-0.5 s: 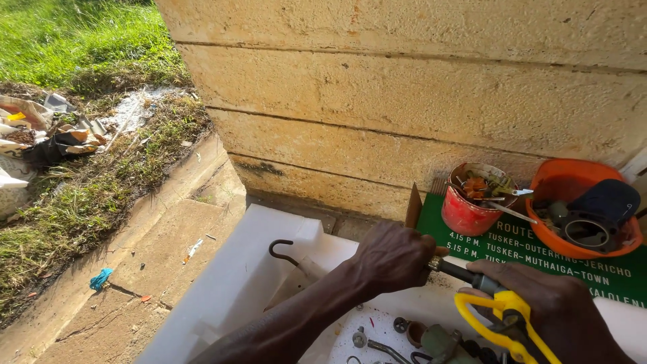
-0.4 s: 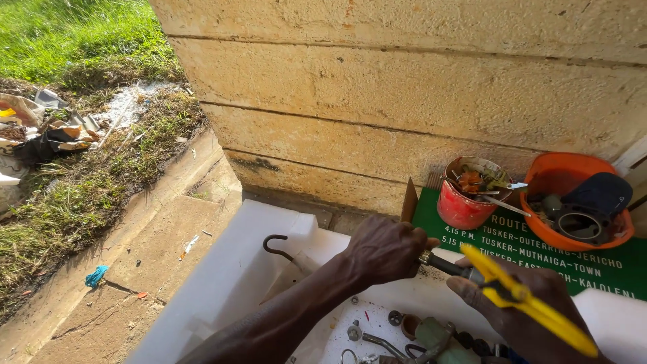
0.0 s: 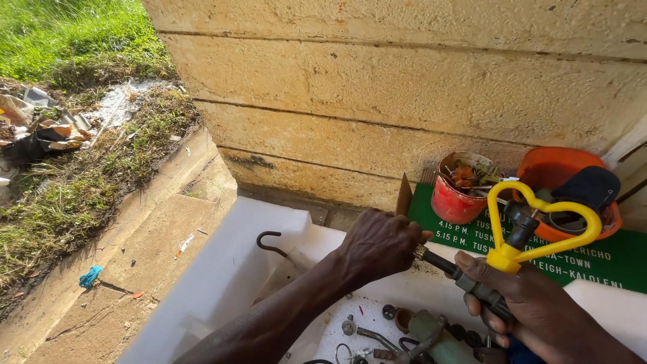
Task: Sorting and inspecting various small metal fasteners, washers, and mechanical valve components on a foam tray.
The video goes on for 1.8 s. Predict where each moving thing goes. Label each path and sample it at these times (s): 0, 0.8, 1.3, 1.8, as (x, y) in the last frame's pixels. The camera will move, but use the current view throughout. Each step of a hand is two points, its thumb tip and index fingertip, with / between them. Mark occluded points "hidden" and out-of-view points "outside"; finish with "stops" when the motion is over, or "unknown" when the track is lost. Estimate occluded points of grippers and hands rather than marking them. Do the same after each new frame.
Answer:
yellow heart-shaped sprinkler valve assembly: (501, 260) (490, 241) (484, 230) (487, 236)
blue cloth: (523, 353) (523, 353) (552, 351) (599, 225)
left hand: (422, 235)/(402, 253) (443, 264)/(423, 262) (442, 260)/(415, 261) (443, 262)/(421, 264)
right hand: (459, 257)/(463, 277) (514, 272)/(519, 272) (589, 356)/(577, 350) outside/(645, 191)

